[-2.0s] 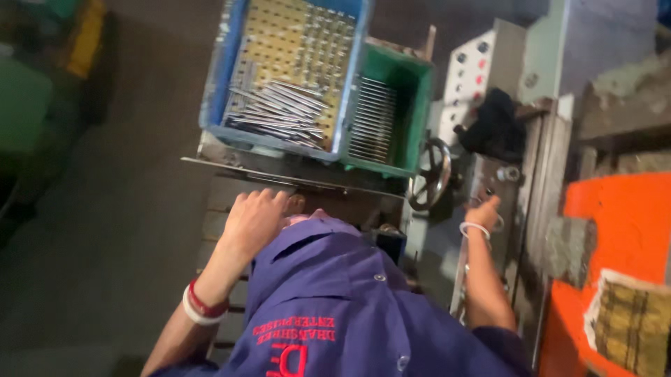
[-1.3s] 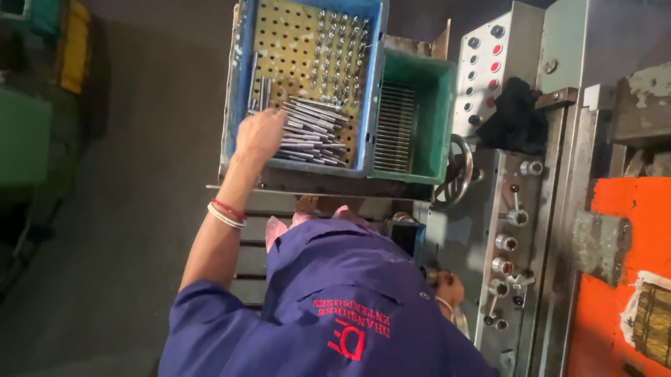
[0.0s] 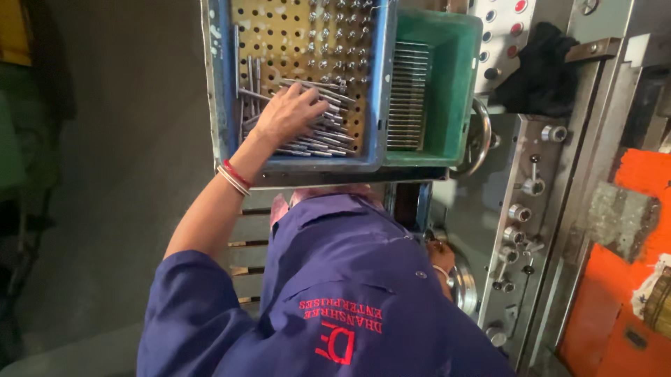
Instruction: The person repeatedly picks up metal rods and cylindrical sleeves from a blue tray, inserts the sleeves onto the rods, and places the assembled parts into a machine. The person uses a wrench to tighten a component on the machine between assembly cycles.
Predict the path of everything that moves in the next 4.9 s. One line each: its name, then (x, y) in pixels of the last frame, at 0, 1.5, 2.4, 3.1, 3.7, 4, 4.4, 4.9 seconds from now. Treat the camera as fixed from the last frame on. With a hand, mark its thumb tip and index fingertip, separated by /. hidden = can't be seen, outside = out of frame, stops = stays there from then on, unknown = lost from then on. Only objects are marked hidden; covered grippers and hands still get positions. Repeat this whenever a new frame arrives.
steel rod: hidden hidden (457, 7) (616, 219) (643, 242) (637, 244) (632, 249) (467, 175)
metal clamp sleeve with screw: hidden hidden (448, 15) outside outside outside outside (522, 171)
chrome feed handwheel: (459, 281) (483, 273) (509, 268) stops
left hand: (310, 132)/(323, 106) (330, 62)/(327, 66) (440, 42)/(447, 34) (651, 176)/(660, 191) outside outside outside (515, 183)/(529, 175)
right hand: (431, 238)/(434, 237) (449, 241)/(449, 243) (456, 253)/(452, 253) (445, 261)/(441, 265) (450, 258)/(450, 260) (441, 262)/(442, 265) (440, 259)/(438, 260) (465, 265)/(462, 265)

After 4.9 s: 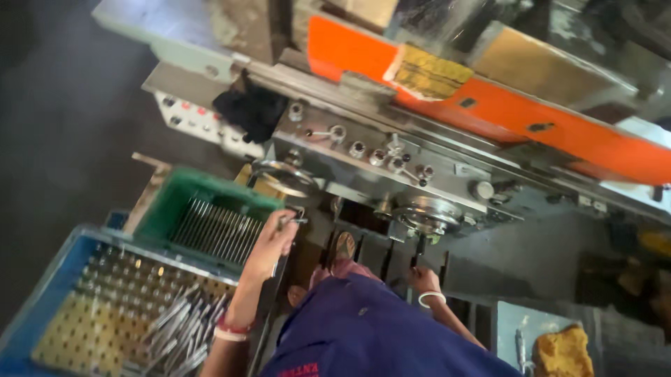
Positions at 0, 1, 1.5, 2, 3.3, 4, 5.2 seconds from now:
steel rod: (277, 257) (472, 45) (467, 65) (489, 53) (489, 41) (491, 34) outside
metal clamp sleeve with screw: (287, 220) outside hidden hidden hidden hidden outside
left hand: (294, 227)/(294, 215) outside (499, 24)/(498, 22) outside outside (469, 0)/outside outside
right hand: (405, 264)/(409, 266) outside outside outside outside outside outside

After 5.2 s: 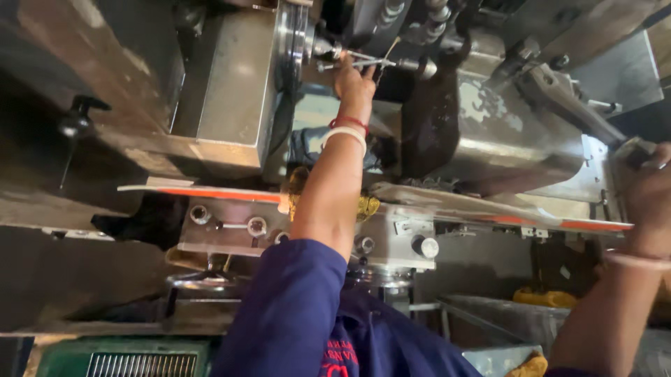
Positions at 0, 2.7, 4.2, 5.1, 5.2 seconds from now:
steel rod: (356, 65) hidden outside stops
metal clamp sleeve with screw: (325, 67) hidden (451, 336) stops
micrometer: hidden (473, 371) (489, 346) (483, 345) (480, 344)
left hand: (343, 54)/(346, 54) (228, 213)/(210, 214) (429, 317)/(419, 317) (431, 321)/(419, 323) (430, 321)/(419, 323)
right hand: (640, 148)/(634, 164) outside/(480, 374) (514, 338)/(489, 319) (507, 337)/(481, 311) (505, 336)/(481, 316)

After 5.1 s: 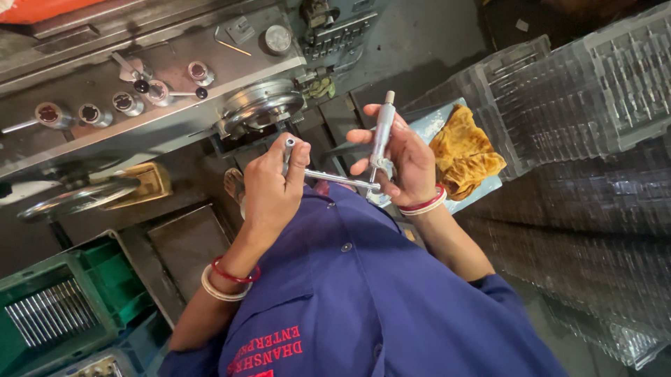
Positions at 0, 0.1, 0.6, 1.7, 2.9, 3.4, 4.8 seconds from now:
steel rod: (340, 179) (340, 181) (340, 182) (341, 185) (297, 160) (95, 242) (71, 351)
metal clamp sleeve with screw: (288, 149) (287, 149) (287, 153) (288, 157) (238, 155) (53, 274) (67, 353)
micrometer: (382, 141) (379, 142) (379, 144) (379, 144) (399, 147) (409, 172) hidden
control lever with black knob: (18, 127) (18, 127) (18, 127) (18, 127) (18, 127) (18, 127) (122, 121)
left hand: (305, 143)/(302, 153) (305, 143)/(302, 152) (305, 147)/(301, 156) (307, 150)/(304, 158) (257, 141)/(254, 147) (75, 255)/(60, 258) (40, 364)/(54, 358)
right hand: (401, 121)/(371, 108) (400, 120)/(373, 113) (396, 126)/(369, 113) (399, 124)/(371, 121) (410, 132)/(397, 134) (400, 170)/(410, 163) (164, 132)/(151, 102)

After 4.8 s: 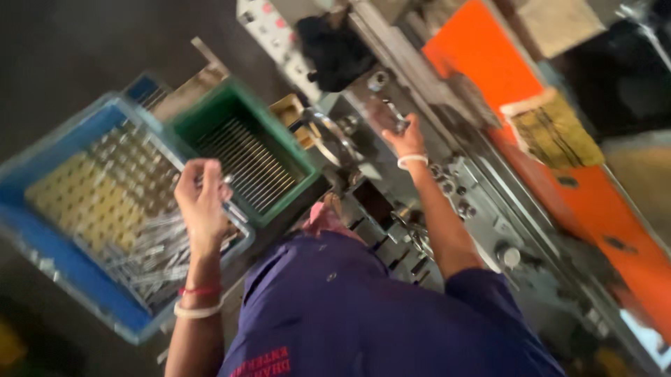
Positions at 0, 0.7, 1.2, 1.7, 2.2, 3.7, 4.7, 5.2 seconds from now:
steel rod: (225, 182) (270, 219) (257, 186) (247, 250) (225, 232) hidden hidden hidden
steel rod: hidden hidden hidden hidden hidden (291, 175) (334, 202) (330, 185)
metal clamp sleeve with screw: (223, 180) (254, 184) (260, 185) (256, 202) (126, 241) (267, 168) (324, 163) (330, 183)
small hex wrench: hidden (290, 176) (287, 173) (274, 198) hidden hidden hidden hidden
control lever with black knob: (394, 112) (372, 165) (372, 165) (372, 165) (372, 165) (372, 165) (409, 120) (401, 118)
left hand: (209, 165)/(214, 171) (263, 163)/(268, 180) (271, 167)/(272, 181) (245, 184)/(253, 196) (116, 233)/(125, 241) (262, 167)/(271, 174) (343, 151)/(337, 152) (354, 174)/(342, 170)
right hand: (384, 134)/(406, 117) (300, 174)/(298, 189) (294, 177)/(293, 185) (270, 194)/(280, 193) (242, 237)/(242, 243) (306, 193)/(304, 196) (391, 125)/(385, 132) (374, 130)/(381, 140)

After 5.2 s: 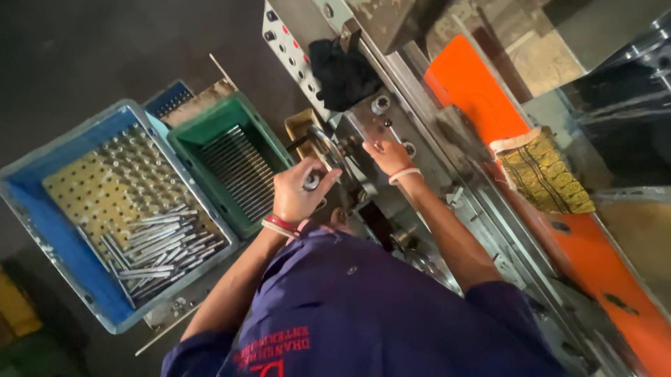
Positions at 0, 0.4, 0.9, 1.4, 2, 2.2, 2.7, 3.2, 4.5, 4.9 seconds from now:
steel rod: hidden hidden hidden hidden hidden hidden (663, 64) (590, 51) (573, 59) (570, 54)
steel rod: (311, 182) (308, 161) (283, 208) (303, 168) (342, 179) (402, 181) (571, 116) (560, 102) (592, 60) (598, 60)
metal clamp sleeve with screw: hidden hidden hidden hidden hidden hidden (632, 15) (560, 21) (540, 35) (535, 33)
metal clamp sleeve with screw: (312, 180) (312, 162) (313, 175) (311, 173) (396, 153) (428, 145) hidden hidden (575, 30) (572, 29)
small hex wrench: hidden (350, 168) (367, 153) (326, 192) hidden hidden hidden hidden hidden hidden
control lever with black knob: (394, 134) (389, 111) stops
left hand: (337, 172)/(325, 168) (332, 148)/(330, 158) (324, 156)/(318, 177) (329, 162)/(322, 181) (364, 130)/(360, 141) (444, 125)/(445, 129) (660, 18)/(649, 31) (575, 27)/(576, 38) (577, 37)/(573, 34) (574, 34)/(576, 32)
right hand: (367, 144)/(374, 155) (361, 181)/(360, 176) (332, 192)/(330, 179) (327, 201)/(329, 216) (433, 206)/(427, 220) (593, 283)/(596, 298) outside outside outside outside

